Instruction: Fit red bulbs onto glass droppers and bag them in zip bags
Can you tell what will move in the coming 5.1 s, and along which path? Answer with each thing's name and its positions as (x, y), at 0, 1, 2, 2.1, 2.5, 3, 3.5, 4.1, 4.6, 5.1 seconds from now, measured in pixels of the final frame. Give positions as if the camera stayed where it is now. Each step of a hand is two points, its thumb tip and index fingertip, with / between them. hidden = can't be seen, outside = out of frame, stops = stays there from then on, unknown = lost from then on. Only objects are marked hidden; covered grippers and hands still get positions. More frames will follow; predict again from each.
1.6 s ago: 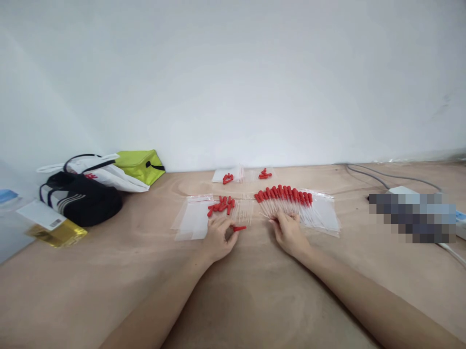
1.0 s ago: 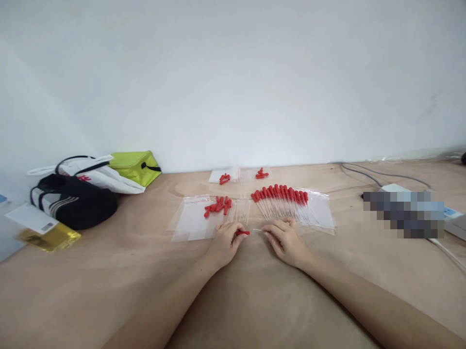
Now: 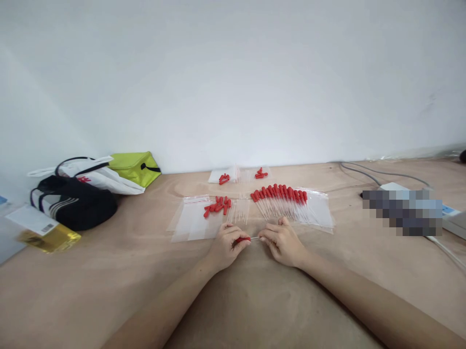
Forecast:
red rubber bulb: (244, 239) (247, 214) hidden hidden hidden hidden hidden hidden hidden hidden
clear glass dropper tube: (260, 238) (262, 222) hidden hidden hidden hidden hidden hidden hidden hidden
red rubber bulb: hidden hidden hidden hidden (225, 202) (227, 207) (241, 232) (245, 238) stops
clear glass dropper tube: hidden hidden (247, 210) (247, 210) (251, 210) (270, 217) (260, 230) (259, 237) stops
left hand: (250, 240)/(249, 243) (239, 228)/(237, 216) (235, 226)/(231, 226) (231, 223)/(229, 223) (231, 204)/(228, 203) (231, 209)/(232, 205) (246, 234)/(244, 229) (249, 239)/(250, 242) stops
right hand: (264, 238)/(259, 242) (264, 224)/(262, 226) (250, 208)/(253, 205) (253, 209)/(255, 205) (261, 210)/(258, 208) (275, 223)/(268, 218) (263, 234)/(256, 233) (265, 234)/(252, 237) (259, 238)/(253, 243) (256, 238)/(251, 240)

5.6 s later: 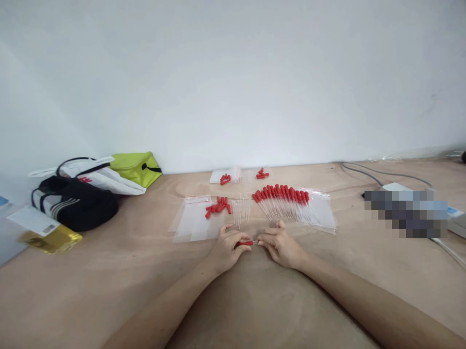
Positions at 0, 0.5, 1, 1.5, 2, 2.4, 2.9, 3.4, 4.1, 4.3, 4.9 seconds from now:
red rubber bulb: (246, 243) (245, 238) (260, 197) hidden hidden hidden hidden hidden hidden hidden hidden
clear glass dropper tube: (261, 243) (261, 241) (268, 210) hidden hidden hidden hidden hidden hidden hidden hidden
red rubber bulb: hidden (209, 215) (209, 215) (209, 215) (200, 212) (232, 223) (238, 230) (243, 232) (246, 239) (245, 240) (244, 243)
clear glass dropper tube: hidden hidden (246, 210) (246, 210) (246, 210) (248, 209) (267, 219) (261, 230) (261, 238) stops
left hand: (251, 247)/(252, 243) (249, 243)/(250, 233) (244, 236)/(243, 226) (239, 228)/(238, 225) (206, 212)/(202, 207) (234, 224)/(236, 220) (242, 232)/(243, 229) (246, 233)/(249, 233) (249, 238)/(250, 242) (250, 240)/(250, 243) (251, 243)/(250, 244)
right hand: (261, 241)/(259, 247) (261, 243)/(256, 244) (266, 199)/(267, 201) (250, 208)/(254, 211) (249, 207)/(254, 212) (251, 210)/(255, 215) (274, 223)/(266, 220) (268, 235)/(256, 232) (267, 236)/(260, 239) (265, 237)/(261, 243) (259, 239)/(256, 246)

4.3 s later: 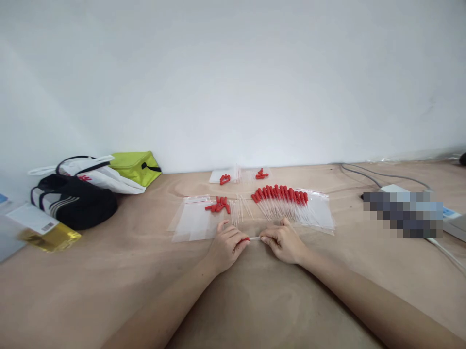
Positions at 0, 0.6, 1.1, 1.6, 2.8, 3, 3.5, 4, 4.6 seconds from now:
red rubber bulb: (244, 239) (243, 243) (278, 200) hidden hidden hidden hidden hidden hidden
red rubber bulb: hidden hidden hidden hidden (212, 203) (230, 219) (243, 235) (242, 233) (243, 239)
clear glass dropper tube: hidden hidden hidden hidden (272, 218) (273, 217) (267, 224) (259, 231) (259, 237)
left hand: (249, 240)/(249, 243) (249, 243)/(249, 244) (238, 230)/(237, 225) (236, 228)/(233, 228) (211, 202)/(212, 202) (226, 221)/(228, 220) (243, 235)/(247, 236) (243, 235)/(245, 236) (247, 240)/(249, 243)
right hand: (264, 237)/(259, 243) (257, 239)/(255, 246) (277, 205)/(275, 204) (258, 202)/(260, 206) (277, 221)/(273, 219) (280, 221)/(274, 220) (274, 229)/(262, 226) (263, 235)/(256, 235) (263, 236)/(253, 237)

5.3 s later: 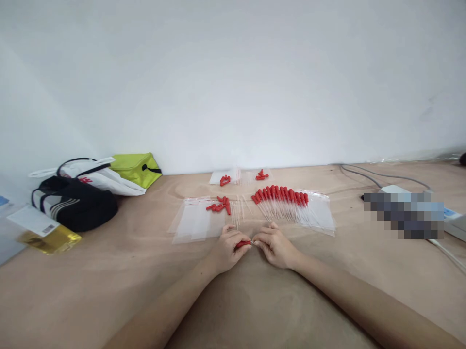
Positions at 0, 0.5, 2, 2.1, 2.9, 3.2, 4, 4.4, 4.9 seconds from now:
red rubber bulb: (243, 244) (265, 199) hidden hidden hidden hidden hidden hidden hidden
clear glass dropper tube: (260, 242) (275, 211) hidden hidden hidden hidden hidden hidden hidden
red rubber bulb: (211, 207) (211, 207) (210, 206) (211, 206) (240, 235) (242, 231) (243, 242) (243, 244) (241, 235)
clear glass dropper tube: hidden hidden (254, 216) (258, 222) (266, 226) (259, 229) (259, 238) (259, 242) (256, 236)
left hand: (249, 245)/(249, 246) (235, 232)/(235, 225) (209, 207)/(216, 200) (210, 208)/(217, 203) (247, 238)/(245, 229) (244, 230)/(247, 234) (248, 242)/(251, 245) (250, 246)/(250, 246) (246, 236)/(248, 236)
right hand: (256, 241)/(252, 247) (276, 213)/(274, 213) (259, 219)/(258, 219) (267, 228)/(264, 228) (267, 226)/(266, 230) (263, 232)/(257, 234) (262, 235)/(256, 238) (260, 239)/(258, 246) (256, 239)/(254, 241)

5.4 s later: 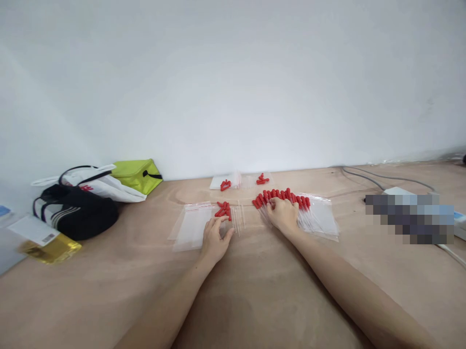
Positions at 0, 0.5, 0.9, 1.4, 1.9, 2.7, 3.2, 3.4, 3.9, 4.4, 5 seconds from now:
red rubber bulb: hidden hidden (219, 205) (226, 203) (245, 235) (244, 238) (246, 242) (246, 244) (245, 243) (243, 244) (245, 250)
clear glass dropper tube: (242, 217) (242, 217) (244, 216) (259, 219) (267, 235) (261, 234) (261, 240) (261, 242) (260, 242) (259, 242) (261, 248)
left hand: (230, 229)/(229, 219) (219, 210)/(221, 205) (222, 203)/(223, 206) (222, 203)/(224, 198) (239, 239)/(246, 236) (246, 241)/(245, 240) (248, 243)/(251, 245) (249, 244)/(252, 249) (247, 242)/(250, 246) (248, 245)/(248, 248) (251, 250)/(251, 253)
right hand: (271, 204)/(271, 204) (246, 213)/(249, 212) (247, 218)/(246, 216) (268, 225)/(264, 219) (274, 237)/(264, 235) (265, 237)/(261, 239) (263, 238)/(257, 241) (263, 239)/(256, 240) (263, 240)/(261, 249) (262, 242)/(260, 249) (258, 246)/(258, 253)

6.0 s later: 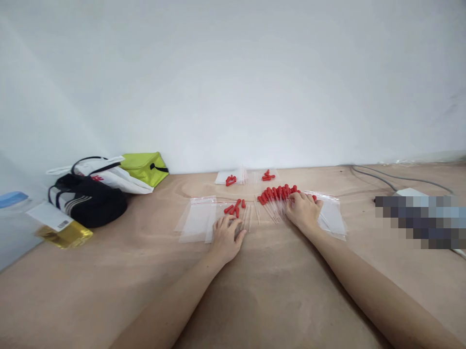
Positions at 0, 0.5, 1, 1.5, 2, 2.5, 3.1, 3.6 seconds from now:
red rubber bulb: (237, 211) (237, 211) (234, 210) (229, 208) (245, 237) (248, 233) (250, 238) (251, 243)
clear glass dropper tube: (257, 212) (257, 212) (257, 214) (274, 224) (269, 235) (266, 231) (266, 237) (267, 241)
left hand: (243, 231)/(242, 224) (245, 233)/(246, 224) (240, 209)/(237, 207) (235, 205)/(236, 202) (247, 240)/(242, 241) (250, 235)/(253, 234) (252, 238)/(255, 242) (254, 245)/(256, 247)
right hand: (290, 201)/(290, 200) (259, 209)/(263, 212) (261, 208)/(265, 213) (275, 224)/(277, 230) (268, 238)/(272, 234) (270, 230)/(272, 235) (268, 237)/(269, 242) (268, 239)/(269, 247)

